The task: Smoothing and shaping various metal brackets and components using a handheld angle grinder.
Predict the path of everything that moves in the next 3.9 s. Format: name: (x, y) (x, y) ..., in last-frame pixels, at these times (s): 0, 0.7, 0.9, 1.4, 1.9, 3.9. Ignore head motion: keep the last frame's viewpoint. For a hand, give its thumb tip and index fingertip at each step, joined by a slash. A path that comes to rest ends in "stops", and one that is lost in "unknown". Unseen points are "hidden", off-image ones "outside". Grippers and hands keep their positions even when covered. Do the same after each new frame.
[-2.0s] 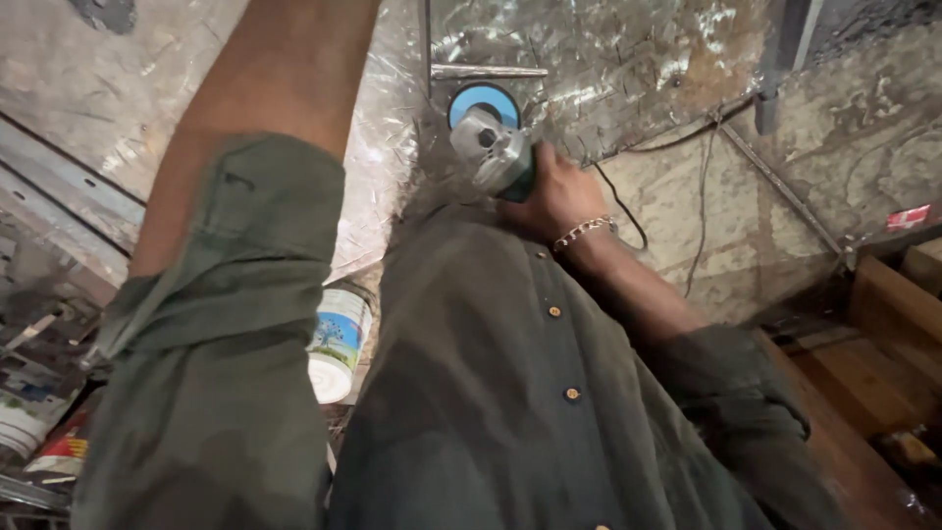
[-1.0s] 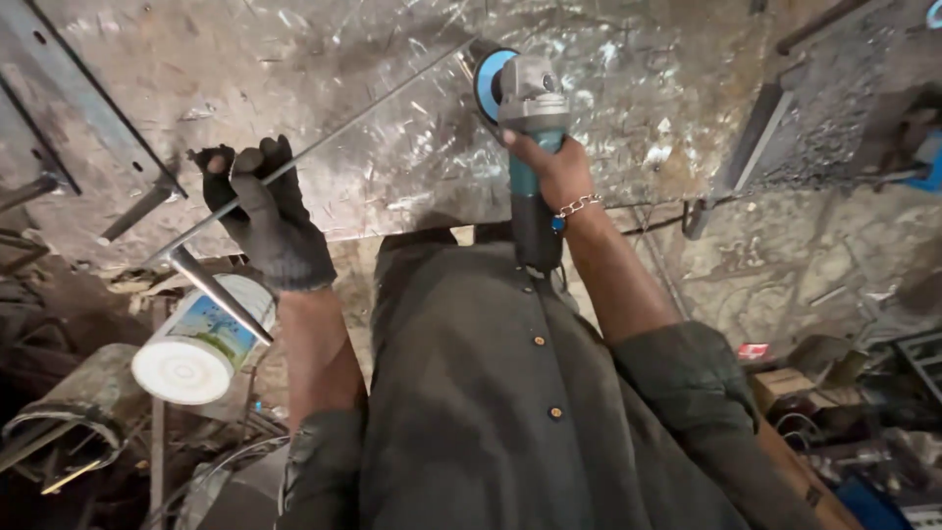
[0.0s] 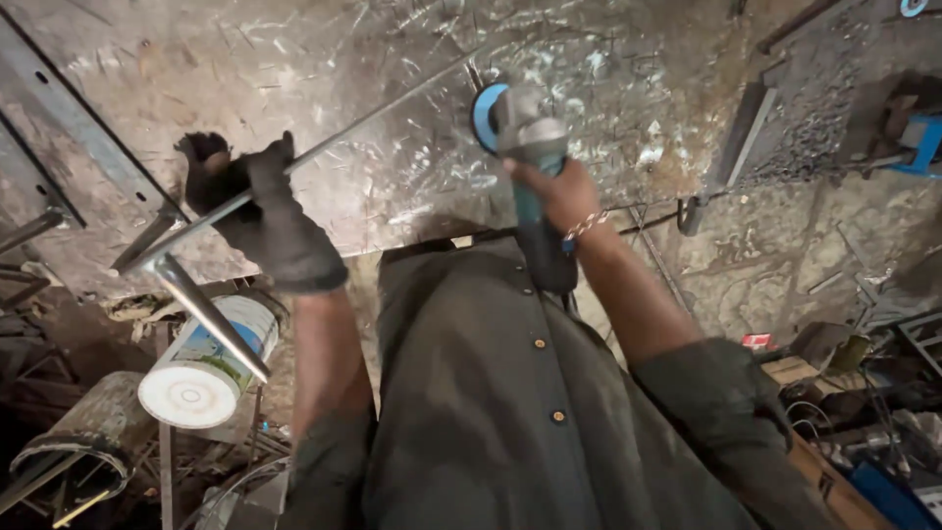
angle grinder with blue disc: (533, 150) (515, 123) (508, 138) (547, 119) (533, 130) (560, 137)
flat steel bracket with welded pins: (306, 158) (356, 152) (384, 133) (319, 153) (496, 95) hidden
left hand: (266, 157)/(213, 147) (398, 101)/(314, 81) (449, 82)/(355, 42) (280, 157)/(245, 146) (529, 37)/(492, 14) unknown
right hand: (509, 171)/(533, 167) (489, 156)/(535, 134) (483, 172)/(541, 142) (529, 128)/(536, 136) (493, 150)/(533, 134) (536, 155)/(552, 150)

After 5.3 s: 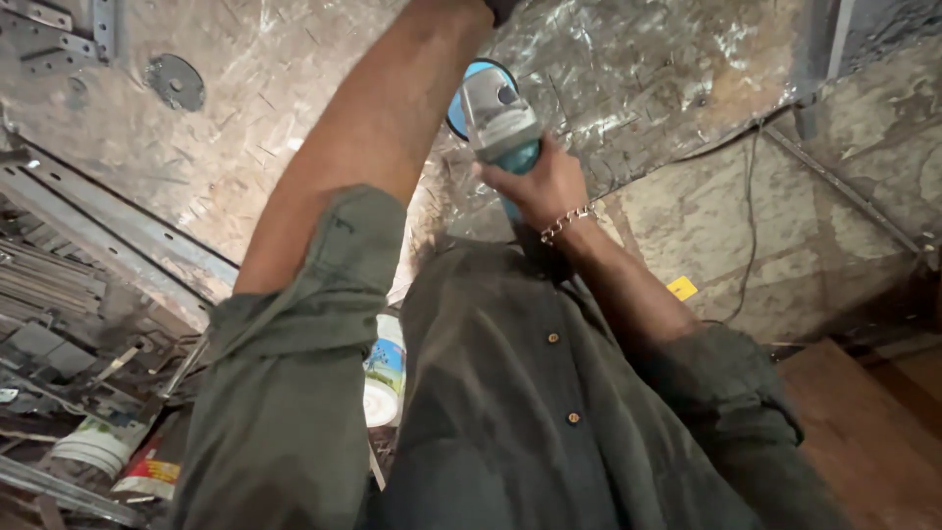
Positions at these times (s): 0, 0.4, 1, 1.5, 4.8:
angle grinder with blue disc: (505, 137) (505, 140) (509, 114) (496, 105) (519, 163)
right hand: (476, 172)/(522, 137) (478, 170)/(520, 148) (492, 159)/(538, 121) (483, 149)/(531, 103) (512, 211)/(557, 144)

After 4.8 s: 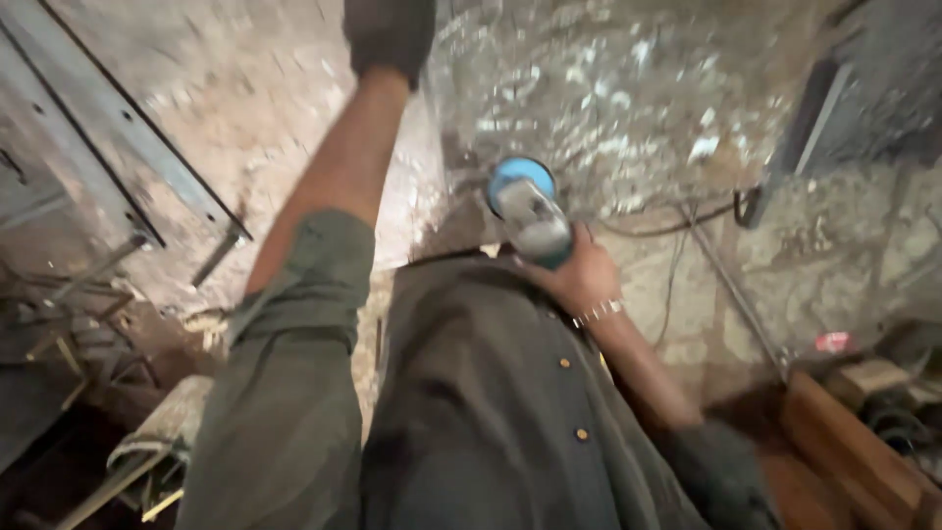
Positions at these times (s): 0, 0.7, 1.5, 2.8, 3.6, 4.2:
angle grinder with blue disc: (536, 228) (667, 200) (717, 209) (603, 247) (572, 238) (615, 321)
flat steel bracket with welded pins: hidden (402, 81) (412, 5) (460, 169) (420, 125) (374, 139)
right hand: (520, 266)/(569, 224) (634, 219)/(657, 217) (686, 226)/(693, 219) (591, 323)/(618, 237) (580, 308)/(610, 191) (587, 379)/(638, 286)

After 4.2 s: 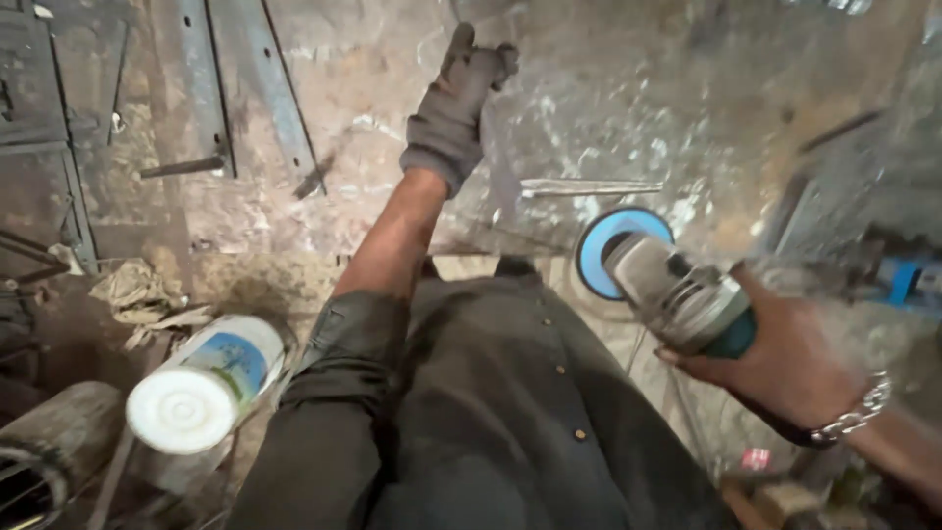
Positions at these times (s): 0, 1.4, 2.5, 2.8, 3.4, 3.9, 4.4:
angle grinder with blue disc: (695, 306) (606, 246) (597, 260) (625, 249) (668, 230) (667, 202) (635, 189)
flat steel bracket with welded pins: (489, 103) (492, 88) (501, 68) (484, 52) (489, 108) (502, 99) (482, 52)
left hand: (489, 64)/(498, 66) (494, 83)/(510, 54) (506, 48)/(512, 37) (491, 42)/(519, 15) (505, 81)/(509, 58) (505, 58)/(522, 53) (506, 21)/outside
right hand: (664, 353)/(717, 281) (601, 308)/(661, 237) (612, 328)/(675, 222) (631, 323)/(686, 239) (647, 297)/(699, 243) (636, 278)/(711, 217) (628, 272)/(678, 196)

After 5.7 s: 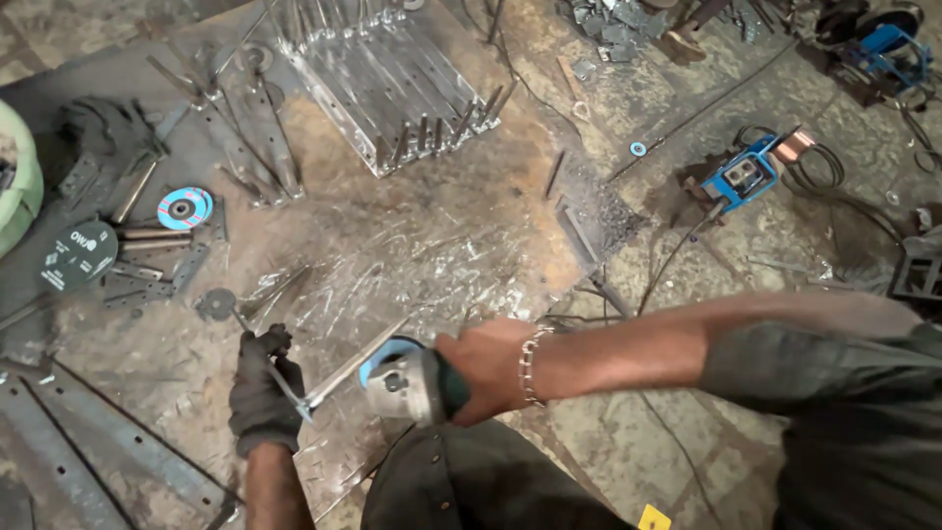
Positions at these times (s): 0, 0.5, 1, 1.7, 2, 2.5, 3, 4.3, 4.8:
angle grinder with blue disc: (421, 386) (456, 374) (408, 370) (394, 403) (356, 420) (405, 373) (401, 355) (389, 403) (391, 409)
flat steel bracket with welded pins: (274, 371) (316, 348) (299, 398) (315, 384) (267, 363) (261, 362) (297, 372) (290, 388) (265, 380)
left hand: (281, 360)/(278, 338) (282, 336)/(273, 321) (279, 377)/(271, 370) (299, 367)/(295, 354) (247, 343)/(257, 322) (265, 349)/(261, 326) (284, 362)/(279, 342) (276, 374)/(271, 356) (266, 367)/(249, 358)
right hand: (458, 424)/(455, 352) (484, 430)/(481, 334) (428, 436)/(436, 347) (412, 465)/(431, 357) (402, 452)/(387, 366) (440, 422)/(448, 339) (423, 409)/(441, 323) (417, 452)/(405, 353) (419, 448)/(407, 366)

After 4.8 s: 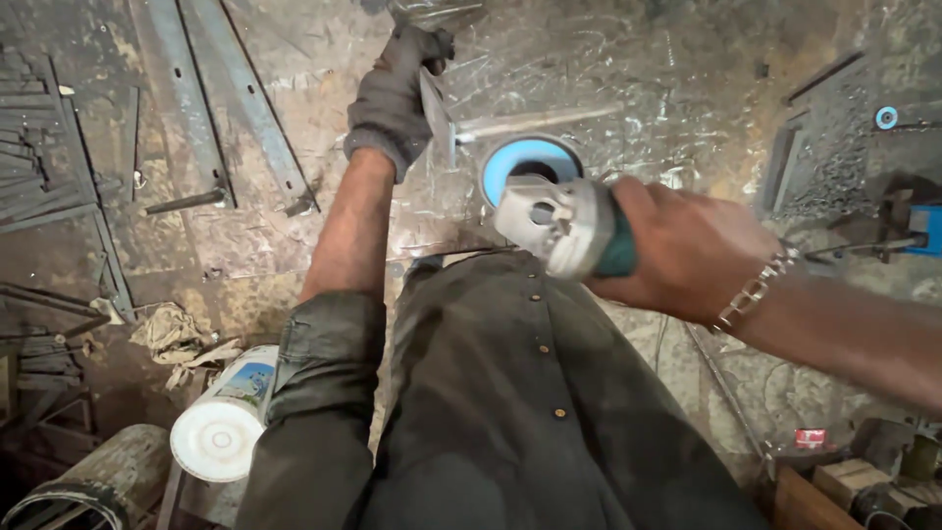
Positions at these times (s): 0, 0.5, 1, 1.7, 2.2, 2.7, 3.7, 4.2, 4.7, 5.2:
angle grinder with blue disc: (574, 228) (626, 235) (588, 202) (577, 235) (638, 237) (652, 103) (473, 115) (541, 29) (531, 18) (472, 132)
flat steel bracket with welded pins: (430, 91) (430, 174) (447, 177) (429, 133) (392, 89) (363, 96) (360, 78) (357, 78) (361, 81) (351, 82)
left hand: (435, 77)/(433, 53) (422, 137)/(429, 117) (426, 145)/(433, 120) (418, 116)/(430, 88) (403, 108)/(390, 75) (367, 124)/(363, 84) (362, 109)/(341, 69) (358, 117)/(341, 74) (361, 117)/(341, 72) (355, 114)/(334, 71)
right hand: (582, 285)/(619, 199) (610, 307)/(646, 215) (591, 281)/(628, 194) (582, 300)/(618, 199) (626, 306)/(674, 206) (626, 217)/(670, 147) (486, 208)/(540, 71) (524, 173)/(585, 94) (518, 154)/(576, 77) (492, 229)/(537, 83)

